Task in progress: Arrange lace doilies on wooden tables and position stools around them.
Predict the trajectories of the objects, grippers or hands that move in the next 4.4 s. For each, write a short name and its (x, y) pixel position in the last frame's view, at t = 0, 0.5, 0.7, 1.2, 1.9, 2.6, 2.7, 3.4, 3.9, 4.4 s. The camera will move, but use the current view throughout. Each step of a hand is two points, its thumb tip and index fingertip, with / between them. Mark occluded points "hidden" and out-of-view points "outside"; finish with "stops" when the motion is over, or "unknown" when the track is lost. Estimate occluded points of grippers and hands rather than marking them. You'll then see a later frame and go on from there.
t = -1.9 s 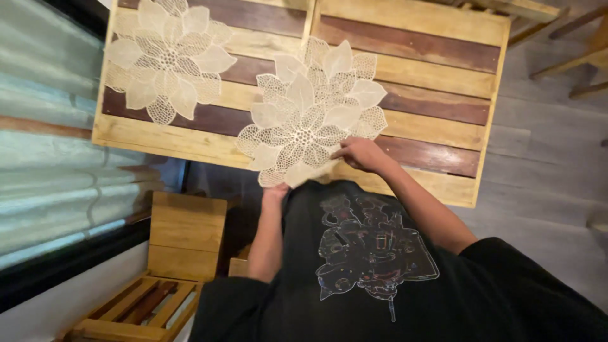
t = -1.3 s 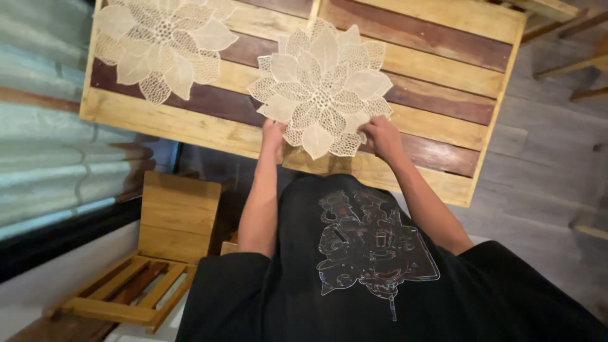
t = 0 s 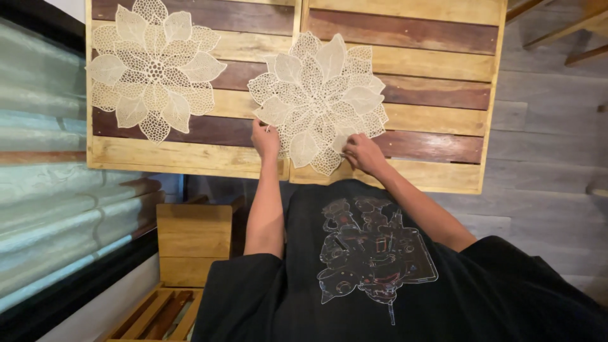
cream flower-shaped lace doily: (317, 105) (314, 104) (314, 102) (314, 101) (322, 95) (318, 93) (317, 98) (317, 93) stops
left hand: (272, 126)/(263, 118) (271, 129)/(261, 123) (271, 128)/(258, 122) (273, 135)/(266, 125) (277, 125)/(260, 114) (286, 127)/(271, 102) stops
right hand: (344, 157)/(344, 152) (346, 154)/(345, 149) (346, 152)/(345, 149) (349, 152)/(345, 146) (359, 135)/(365, 122) (369, 111)/(380, 114) (368, 111)/(379, 116) (368, 108)/(374, 113) (369, 122)/(370, 115) (368, 111)/(376, 115)

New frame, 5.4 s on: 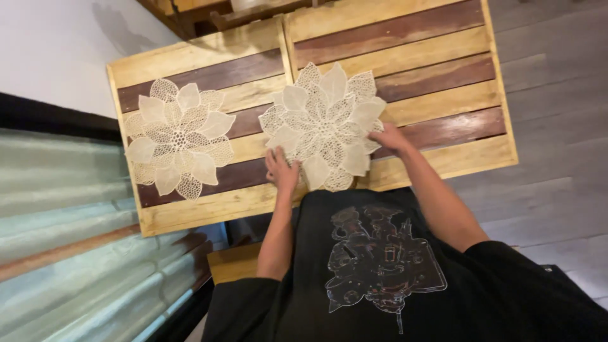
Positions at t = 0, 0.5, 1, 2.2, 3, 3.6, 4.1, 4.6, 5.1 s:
cream flower-shaped lace doily: (325, 128) (334, 136) (340, 141) (341, 139) (341, 139) hidden hidden hidden hidden
cream flower-shaped lace doily: (178, 139) (178, 139) (178, 139) (186, 152) (251, 147) (331, 134) (331, 135) (332, 133) (325, 133)
left hand: (299, 162)/(279, 146) (287, 176)/(275, 166) (310, 218)/(299, 210) (215, 192)/(201, 185) (265, 170)/(258, 158) (367, 164)/(365, 146) (313, 179)/(304, 158) (315, 186)/(304, 166) (305, 191)/(299, 174)
right hand: (369, 136)/(365, 129) (380, 154)/(394, 127) (333, 188)/(324, 176) (237, 188)/(232, 178) (275, 164)/(275, 150) (382, 129)/(371, 130) (380, 140)/(370, 126) (382, 133)/(387, 117) (366, 132)/(376, 108)

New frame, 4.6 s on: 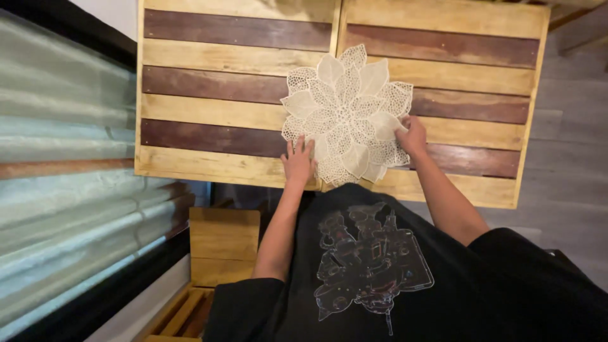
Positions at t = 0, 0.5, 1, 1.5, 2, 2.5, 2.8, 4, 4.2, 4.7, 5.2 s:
cream flower-shaped lace doily: (346, 116) (336, 112) (350, 125) (351, 139) (346, 158) (348, 167) (359, 166) outside outside outside outside
left hand: (315, 163)/(311, 140) (304, 165)/(303, 146) (327, 162)/(311, 149) (321, 174)/(305, 164) (323, 198)/(323, 200) (330, 204)/(329, 198) (342, 202)/(340, 197) outside outside outside outside
right hand: (394, 131)/(403, 117) (380, 125)/(397, 105) (388, 126)/(411, 103) (385, 142)/(378, 135) (384, 168)/(375, 164) (389, 177)/(382, 169) (394, 176)/(385, 166) outside outside outside outside

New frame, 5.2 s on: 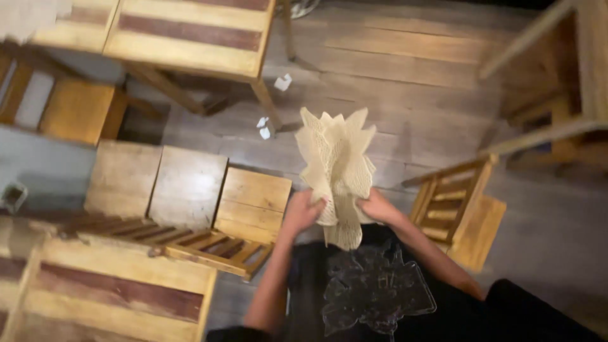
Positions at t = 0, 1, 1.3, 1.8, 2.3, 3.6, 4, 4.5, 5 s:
cream flower-shaped lace doily: (336, 173) (281, 57) (280, 51) (236, 3) (213, 39) (141, 27) (63, 10) (39, 5) (39, 17)
left hand: (327, 202)/(323, 198) (272, 76)/(266, 84) (266, 57)/(261, 60) (223, 11)/(216, 20) (188, 44)/(185, 48) (91, 34)/(94, 35) (25, 27)/(26, 26) (26, 36)/(22, 39) (45, 21)/(18, 16)
right hand: (356, 203)/(347, 185) (319, 65)/(304, 54) (308, 58)/(296, 48) (264, 7)/(253, 4) (243, 43)/(234, 37) (179, 42)/(185, 43) (91, 4)/(94, 0) outside (68, 12)/outside

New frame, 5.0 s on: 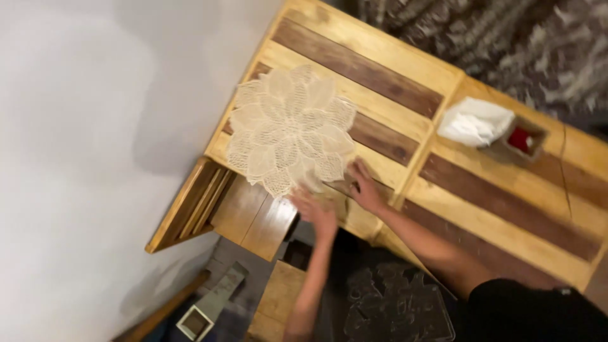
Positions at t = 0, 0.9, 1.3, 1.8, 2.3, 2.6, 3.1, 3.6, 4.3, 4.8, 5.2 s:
left hand: (330, 198)/(300, 184) (459, 265)/(436, 243) (488, 291)/(474, 265) (489, 303)/(476, 276) outside outside outside outside outside outside outside
right hand: (354, 185)/(353, 160) (482, 272)/(472, 256) (533, 302)/(525, 283) (530, 314)/(520, 296) outside outside outside outside outside outside outside

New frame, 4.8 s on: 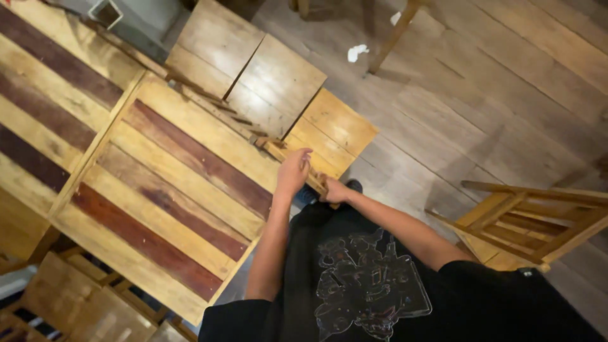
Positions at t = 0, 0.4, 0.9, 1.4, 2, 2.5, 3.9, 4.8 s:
small wooden chair with slatted back: (318, 144) (334, 138) (363, 127) (375, 121) (389, 122) (445, 104) outside outside
left hand: (308, 160)/(310, 152) (326, 157)/(330, 145) (383, 146)/(385, 122) (380, 108)/(384, 80) (401, 94)/(396, 87) (484, 69)/(476, 63) outside outside
right hand: (317, 199)/(316, 174) (348, 180)/(340, 160) (410, 159)/(391, 135) (434, 138)/(429, 124) (445, 133)/(452, 128) (515, 117)/(526, 113) outside outside

